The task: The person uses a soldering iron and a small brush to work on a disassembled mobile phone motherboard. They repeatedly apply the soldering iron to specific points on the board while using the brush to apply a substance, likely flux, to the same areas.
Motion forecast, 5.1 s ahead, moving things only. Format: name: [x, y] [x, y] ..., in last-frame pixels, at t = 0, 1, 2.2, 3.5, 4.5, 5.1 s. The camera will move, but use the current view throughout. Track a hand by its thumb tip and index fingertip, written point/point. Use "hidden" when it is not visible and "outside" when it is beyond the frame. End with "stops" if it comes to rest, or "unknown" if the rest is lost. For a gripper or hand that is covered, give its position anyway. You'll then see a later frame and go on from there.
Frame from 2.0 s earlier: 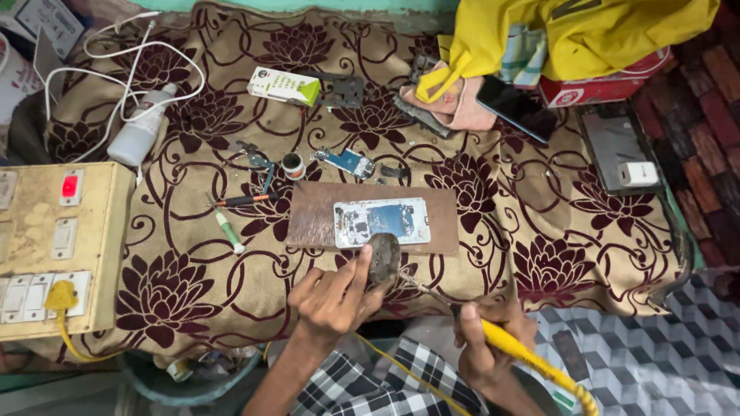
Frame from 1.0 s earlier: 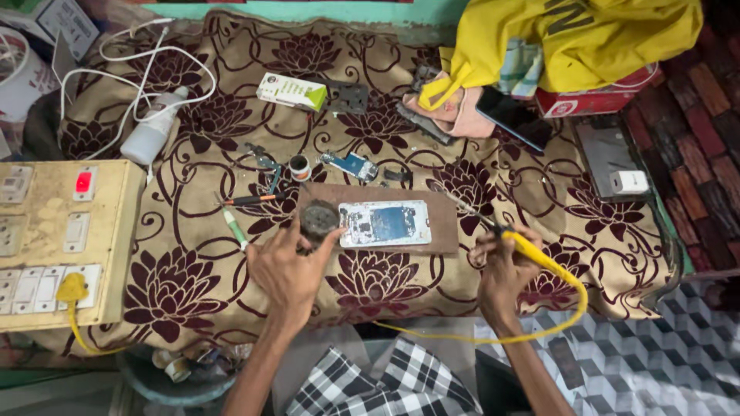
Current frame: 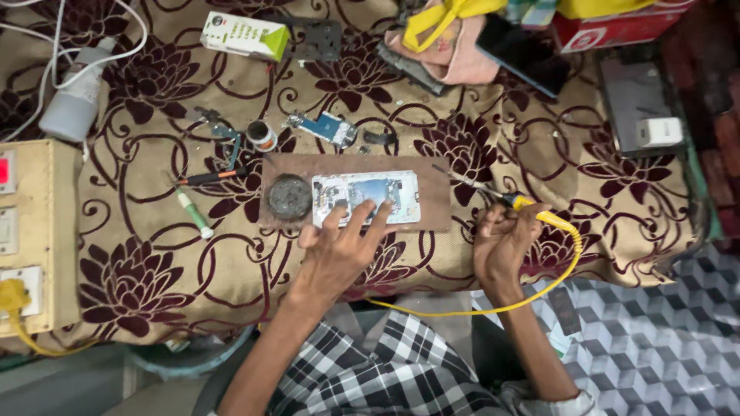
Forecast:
left hand: [390, 233]/[385, 208] [242, 266]/[231, 255] [194, 241]/[200, 197] [365, 258]/[358, 262] [363, 383]/[369, 382] [332, 284]/[324, 295]
right hand: [542, 208]/[519, 207] [527, 203]/[506, 207] [535, 206]/[510, 212] [536, 207]/[510, 214] [536, 206]/[509, 213] [559, 211]/[527, 198]

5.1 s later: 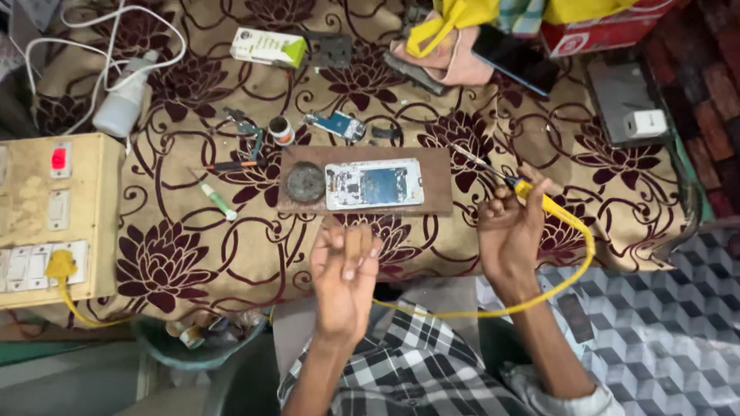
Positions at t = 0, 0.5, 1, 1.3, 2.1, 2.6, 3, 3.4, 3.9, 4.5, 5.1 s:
yellow soldering iron: [518, 187] [502, 224] [491, 261] [510, 260] [506, 283] [503, 274] [511, 284] [542, 255] [516, 271] [525, 285] [529, 200]
thin silver solder wire: hidden [442, 264] [425, 263] [436, 269] [438, 278] [414, 266] [432, 290] [476, 289] hidden hidden hidden
left hand: [347, 241]/[340, 252] [367, 276]/[354, 280] [390, 281]/[388, 296] [398, 281]/[401, 297] [410, 312]/[418, 330] [398, 301]/[390, 306] [431, 298]/[430, 309] [421, 302]/[411, 318] [334, 315]/[307, 335] [360, 303]/[378, 303] [336, 216]/[351, 194]
right hand: [551, 187]/[522, 179] [516, 243]/[507, 214] [482, 266]/[496, 251] [501, 260]/[521, 250] [489, 287]/[514, 276] [513, 259]/[490, 247] [494, 282]/[519, 270] [532, 254]/[553, 239] [500, 270]/[515, 251] [615, 350]/[545, 286] [559, 203]/[545, 197]

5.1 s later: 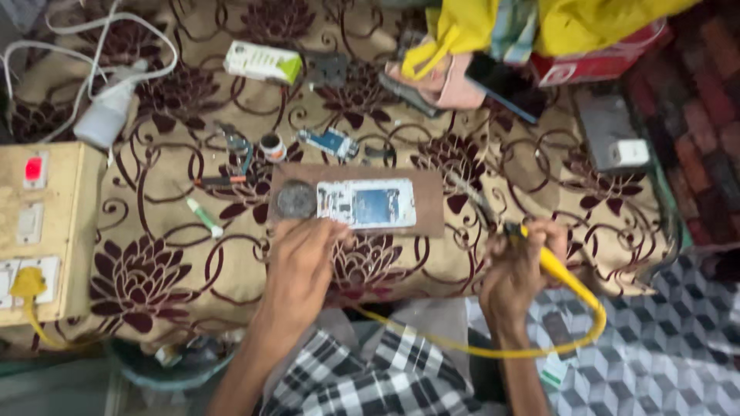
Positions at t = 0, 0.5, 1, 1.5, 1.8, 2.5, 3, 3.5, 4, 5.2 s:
yellow soldering iron: [517, 233] [502, 202] [488, 222] [489, 219] [488, 219] [481, 219] [481, 220] [480, 218] [487, 219] [472, 222]
left hand: [325, 247]/[341, 225] [349, 217]/[354, 214] [364, 211]/[376, 198] [361, 208]/[367, 189] [366, 215]/[371, 200] [362, 228]/[375, 204] [361, 225]/[372, 205] [367, 218]/[373, 201] [365, 214]/[369, 194] [360, 220]/[373, 200]
right hand: [546, 238]/[531, 230] [517, 204]/[508, 192] [507, 225]/[486, 218] [515, 219]/[487, 218] [512, 217]/[483, 215] [501, 214]/[482, 214] [504, 208]/[484, 219] [500, 207]/[482, 216] [507, 210]/[489, 215] [493, 208]/[477, 220]

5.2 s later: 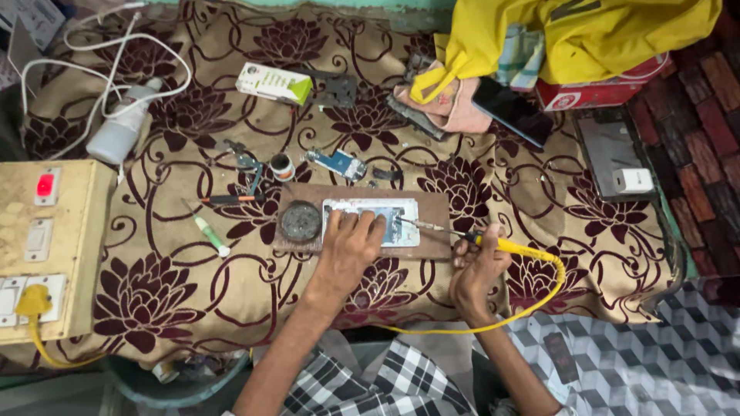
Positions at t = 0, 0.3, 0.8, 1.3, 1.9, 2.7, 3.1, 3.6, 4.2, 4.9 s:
black and orange screwdriver: [228, 200] [228, 200] [228, 200] [228, 200] [228, 200] [228, 200] [228, 200] [250, 208] [284, 220] [348, 223]
left hand: [365, 235]/[379, 216] [365, 233]/[378, 215] [360, 231]/[377, 215] [362, 232]/[378, 213] [361, 193]/[372, 173] [292, 213]/[297, 185] [238, 260]/[254, 245] [225, 227]/[242, 196] [278, 225]/[286, 210] [347, 219]/[354, 217]
right hand: [498, 226]/[482, 238] [495, 225]/[480, 238] [490, 224]/[480, 240] [489, 222]/[478, 235] [488, 229]/[477, 242] [492, 231]/[479, 243] [490, 235]/[477, 244] [489, 233]/[477, 240] [493, 233]/[478, 239] [481, 233]/[469, 238]

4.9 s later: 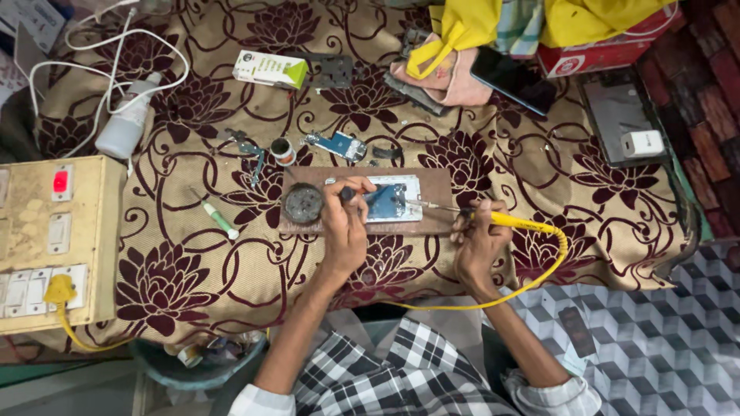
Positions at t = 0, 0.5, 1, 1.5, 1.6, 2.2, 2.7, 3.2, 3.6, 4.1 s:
black and orange screwdriver: [351, 198] [322, 191] [337, 216] [349, 224] [347, 223] [347, 223] [347, 222] [349, 221] [356, 221] [348, 223]
left hand: [350, 193]/[357, 192] [319, 191]/[327, 187] [340, 211]/[345, 208] [345, 225]/[352, 216] [344, 225]/[349, 216] [349, 220]/[351, 215] [353, 219]/[352, 214] [352, 222]/[352, 214] [356, 222]/[359, 214] [348, 224]/[348, 217]

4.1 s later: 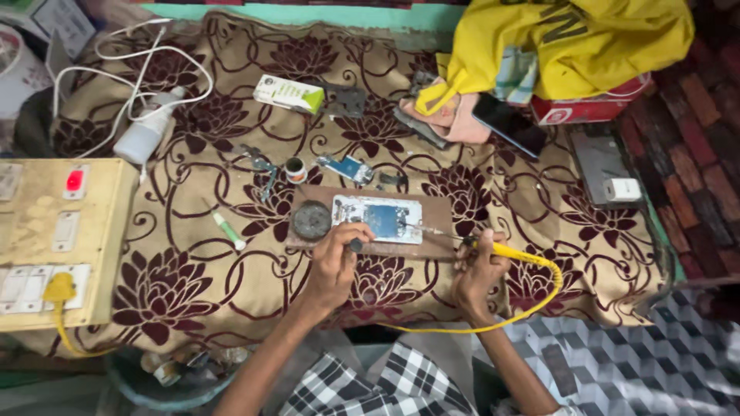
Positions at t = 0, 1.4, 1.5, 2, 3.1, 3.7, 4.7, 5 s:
black and orange screwdriver: [356, 243] [335, 229] [334, 228] [336, 231] [332, 230] [336, 233] [333, 231] [332, 227]
left hand: [355, 244]/[358, 237] [337, 226]/[338, 226] [335, 224]/[338, 225] [336, 228]/[338, 228] [333, 224]/[336, 226] [337, 225]/[342, 226] [333, 221]/[339, 226] [335, 224]/[336, 223]

